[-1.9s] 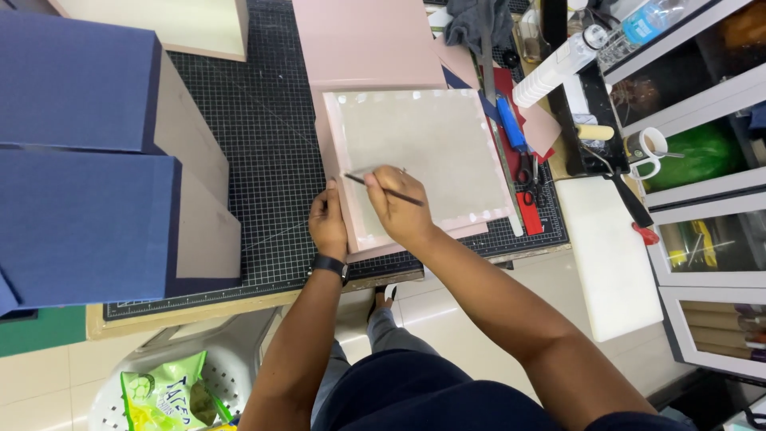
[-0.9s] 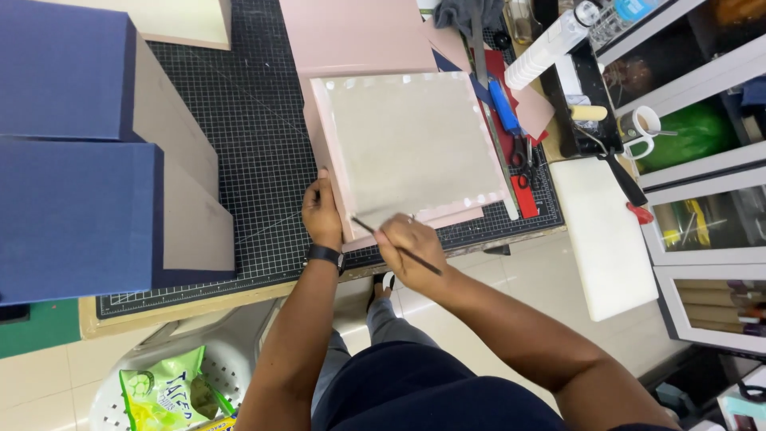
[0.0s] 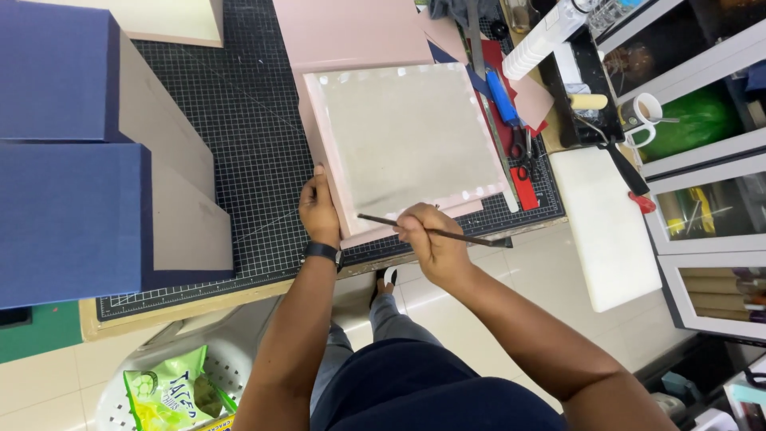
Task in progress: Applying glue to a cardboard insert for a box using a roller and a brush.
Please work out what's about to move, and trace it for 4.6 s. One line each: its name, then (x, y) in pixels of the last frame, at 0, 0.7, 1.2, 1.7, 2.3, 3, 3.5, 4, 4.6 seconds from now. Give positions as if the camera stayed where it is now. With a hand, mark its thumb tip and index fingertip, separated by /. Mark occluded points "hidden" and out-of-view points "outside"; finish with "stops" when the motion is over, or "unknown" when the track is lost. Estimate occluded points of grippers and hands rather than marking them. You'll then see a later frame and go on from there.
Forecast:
thin dark-handled glue brush: (427, 230) (422, 223) (423, 219) (422, 216) (452, 202) (447, 211) (479, 198) (515, 184) (527, 178)
right hand: (405, 219)/(399, 228) (412, 214)/(402, 223) (410, 210)/(401, 222) (414, 208)/(408, 219) (436, 196)/(431, 209) (438, 199)/(435, 216) (468, 189)/(460, 202) (501, 178)/(492, 188) (520, 168)/(509, 180)

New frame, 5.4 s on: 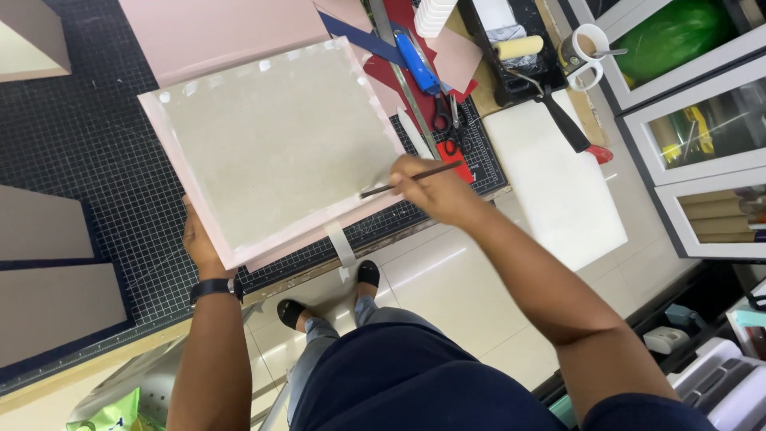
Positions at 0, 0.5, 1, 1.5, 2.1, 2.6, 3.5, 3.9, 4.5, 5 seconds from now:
thin dark-handled glue brush: (410, 178) (429, 169) (407, 181) (421, 173) (448, 164) (459, 155) (439, 134) (441, 131) (437, 122) (444, 150)
right hand: (394, 176)/(391, 185) (411, 168)/(407, 175) (391, 178)/(386, 186) (409, 167)/(404, 177) (435, 157)/(428, 168) (447, 149)/(440, 159) (423, 124)/(421, 138) (426, 118)/(424, 135) (421, 110)/(424, 129) (428, 142)/(431, 158)

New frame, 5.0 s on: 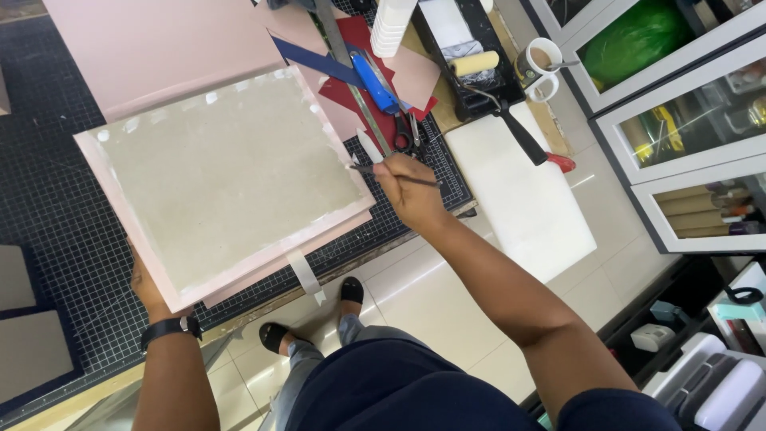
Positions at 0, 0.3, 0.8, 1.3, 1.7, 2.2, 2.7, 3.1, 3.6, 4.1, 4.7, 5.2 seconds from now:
thin dark-handled glue brush: (394, 176) (410, 193) (410, 212) (379, 136) (367, 127) (369, 109) (348, 72) (351, 68) (336, 56) (341, 71) (324, 44) (302, 38)
left hand: (140, 240)/(166, 238) (140, 240)/(167, 238) (141, 240)/(167, 238) (135, 241)/(162, 239) (132, 243)/(159, 240) (132, 246)/(159, 242) (135, 247)/(156, 244) (136, 247)/(156, 246) (138, 250)/(158, 251) stops
right hand: (376, 170)/(383, 185) (390, 188)/(398, 200) (392, 200)/(401, 214) (358, 128)/(362, 142) (345, 113)/(354, 128) (347, 102)/(352, 121) (332, 65)/(335, 82) (330, 59)/(336, 79) (321, 42)/(326, 63) (324, 59)/(330, 79) (307, 30)/(311, 47) (289, 24)/(287, 44)

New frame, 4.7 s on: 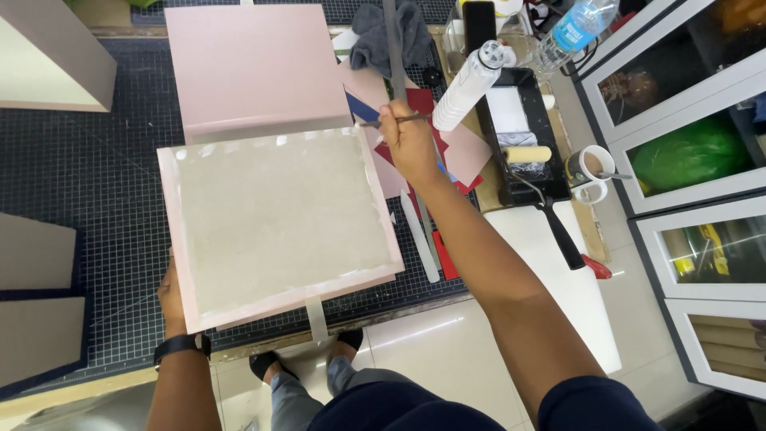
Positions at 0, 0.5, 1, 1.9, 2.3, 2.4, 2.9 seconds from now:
thin dark-handled glue brush: (394, 121) (376, 111) (398, 94) (373, 98) (348, 105) (368, 93) (342, 93)
left hand: (172, 258)/(186, 261) (174, 257)/(185, 261) (174, 252)/(185, 273) (177, 253)/(188, 257) (180, 254)/(191, 259) (181, 252)/(192, 256) (182, 245)/(192, 273)
right hand: (382, 107)/(382, 121) (368, 98)/(361, 113) (394, 82)/(388, 96) (361, 90)/(358, 104) (336, 97)/(334, 108) (351, 89)/(349, 102) (330, 81)/(330, 96)

